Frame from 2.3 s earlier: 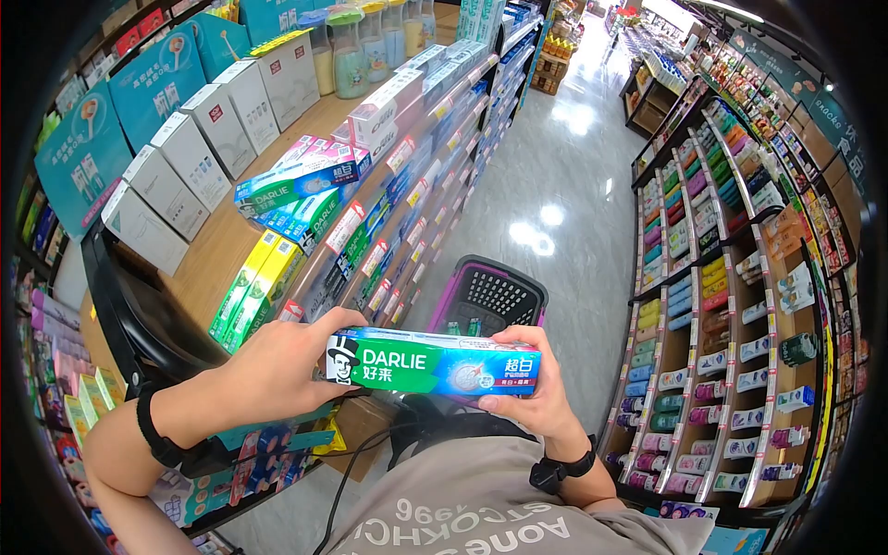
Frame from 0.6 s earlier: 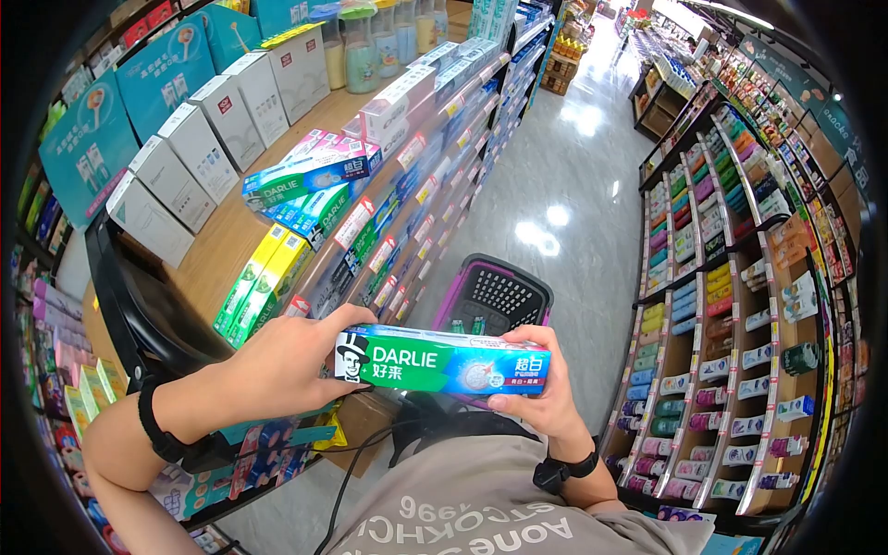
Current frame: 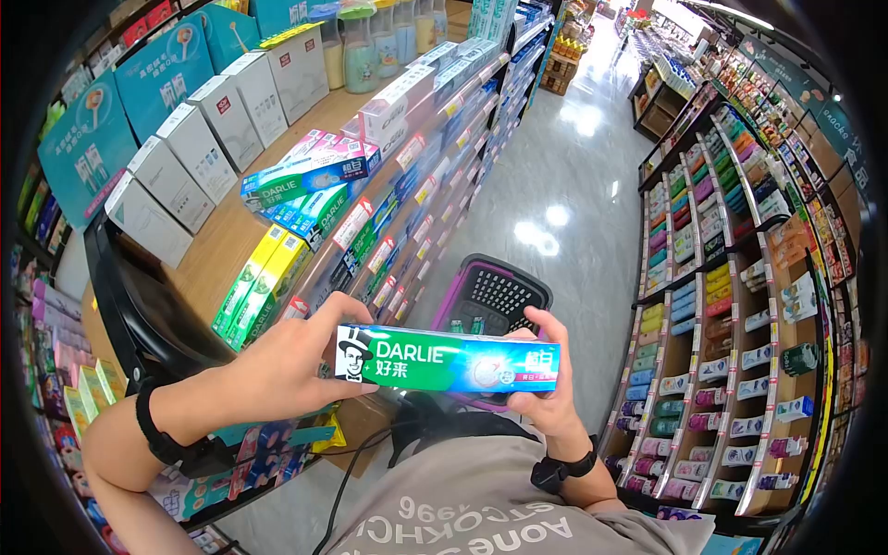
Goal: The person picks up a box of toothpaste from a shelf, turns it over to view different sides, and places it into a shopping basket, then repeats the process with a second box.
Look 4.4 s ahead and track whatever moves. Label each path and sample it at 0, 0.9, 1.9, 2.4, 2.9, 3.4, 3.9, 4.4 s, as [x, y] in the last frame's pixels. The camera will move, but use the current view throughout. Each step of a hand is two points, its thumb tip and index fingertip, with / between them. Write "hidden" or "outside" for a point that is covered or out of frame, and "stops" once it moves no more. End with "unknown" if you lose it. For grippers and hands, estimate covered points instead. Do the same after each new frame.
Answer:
green and blue Darlie toothpaste box: [447, 359] [453, 359] [467, 346] [490, 363] [463, 374] [457, 379] [448, 381] [442, 378]
left hand: [369, 391]/[363, 325] [378, 394]/[358, 352] [387, 367]/[382, 319] [392, 409]/[392, 337] [360, 406]/[327, 351] [356, 402]/[327, 350] [349, 396]/[325, 345] [341, 393]/[318, 340]
right hand: [498, 404]/[529, 310] [537, 377]/[515, 345] [587, 363]/[544, 300] [590, 401]/[561, 334] [542, 397]/[527, 344] [528, 409]/[524, 355] [519, 417]/[519, 362] [513, 415]/[516, 358]

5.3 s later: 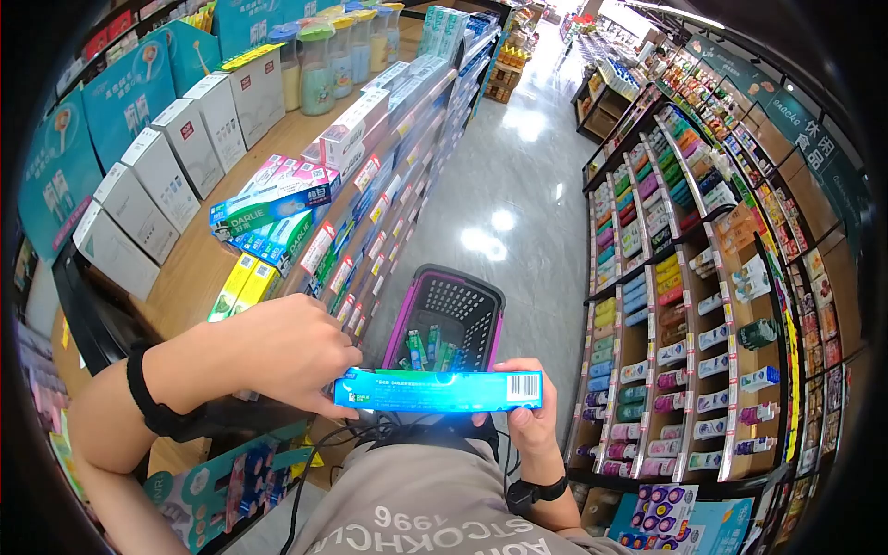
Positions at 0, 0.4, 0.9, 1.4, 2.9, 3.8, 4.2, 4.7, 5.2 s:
green and blue Darlie toothpaste box: [438, 390] [436, 385] [426, 372] [420, 373] [416, 376] [417, 360] [413, 368] [418, 381] [415, 384]
left hand: [350, 416]/[324, 367] [347, 413]/[319, 365] [340, 404]/[316, 359] [335, 404]/[314, 356] [332, 405]/[312, 357] [338, 394]/[314, 354] [332, 398]/[310, 357] [332, 407]/[311, 364] [332, 409]/[312, 364]
right hand: [507, 413]/[498, 368] [509, 406]/[494, 360] [500, 385]/[479, 349] [491, 386]/[472, 351] [489, 392]/[472, 356] [488, 363]/[466, 335] [486, 374]/[465, 342] [488, 395]/[472, 357] [488, 401]/[471, 362]

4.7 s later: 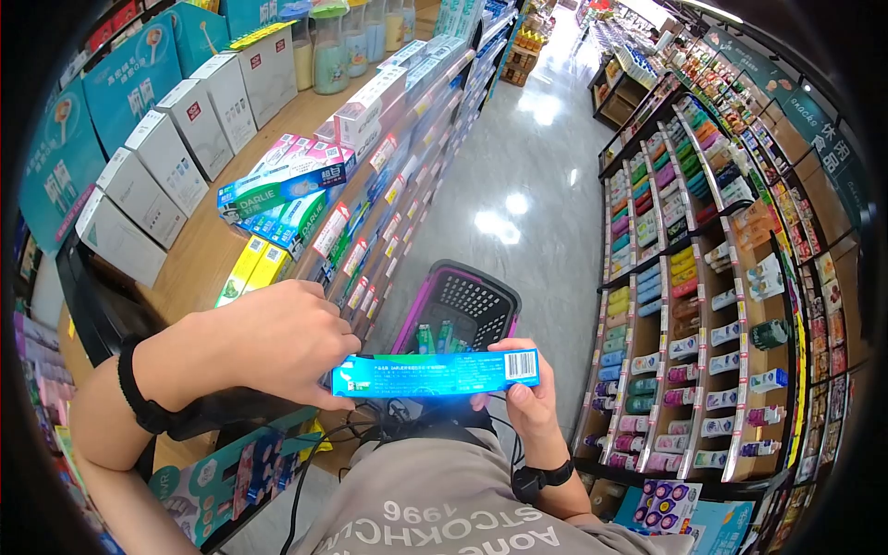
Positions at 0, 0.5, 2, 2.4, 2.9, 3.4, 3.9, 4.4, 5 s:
green and blue Darlie toothpaste box: [437, 375] [435, 377] [426, 364] [425, 363] [426, 362] [429, 348] [431, 333] [433, 325] [430, 337]
left hand: [345, 401]/[324, 356] [346, 403]/[325, 356] [337, 392]/[323, 342] [337, 389]/[323, 341] [335, 383]/[323, 340] [334, 361]/[331, 321] [333, 344]/[348, 295] [362, 354]/[355, 286] [354, 359]/[368, 301]
right hand: [510, 389]/[493, 348] [510, 397]/[492, 353] [498, 383]/[480, 343] [493, 384]/[480, 343] [497, 383]/[481, 339] [497, 380]/[489, 331] [495, 372]/[497, 320] [490, 372]/[504, 319] [491, 380]/[504, 297]

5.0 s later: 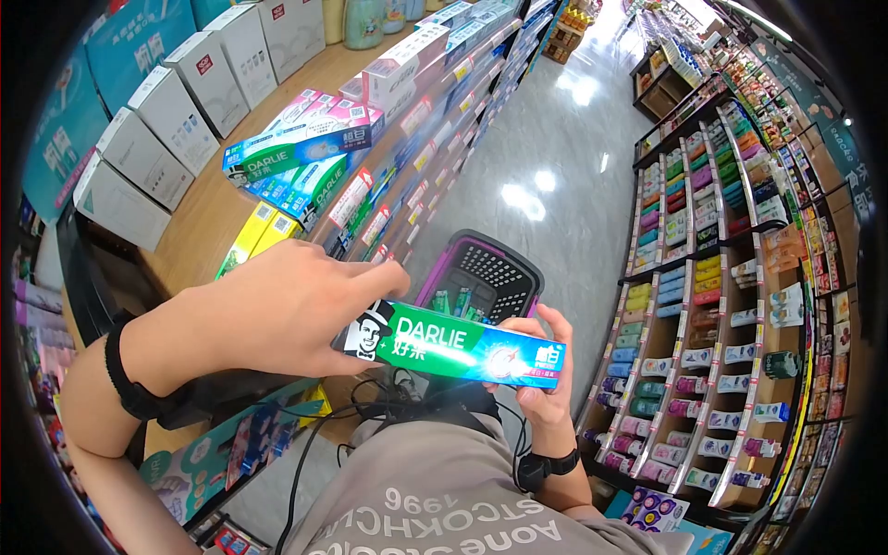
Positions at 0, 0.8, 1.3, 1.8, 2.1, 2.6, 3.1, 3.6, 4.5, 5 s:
green and blue Darlie toothpaste box: [452, 344] [454, 343] [454, 351] [452, 357] [451, 358] [453, 365] [448, 374] [455, 362] [448, 342] [460, 352]
left hand: [363, 363]/[385, 298] [358, 366]/[389, 301] [359, 372]/[388, 307] [358, 376]/[387, 310] [359, 379]/[387, 314] [363, 383]/[387, 320] [356, 390]/[382, 326] [358, 385]/[371, 320] [357, 373]/[367, 307] [373, 401]/[410, 309]
right hand: [514, 397]/[539, 301] [517, 387]/[548, 295] [516, 392]/[540, 308] [508, 395]/[534, 320] [510, 398]/[532, 325] [506, 406]/[525, 345] [504, 414]/[525, 354] [511, 401]/[529, 341] [506, 376]/[517, 320] [521, 384]/[534, 326]

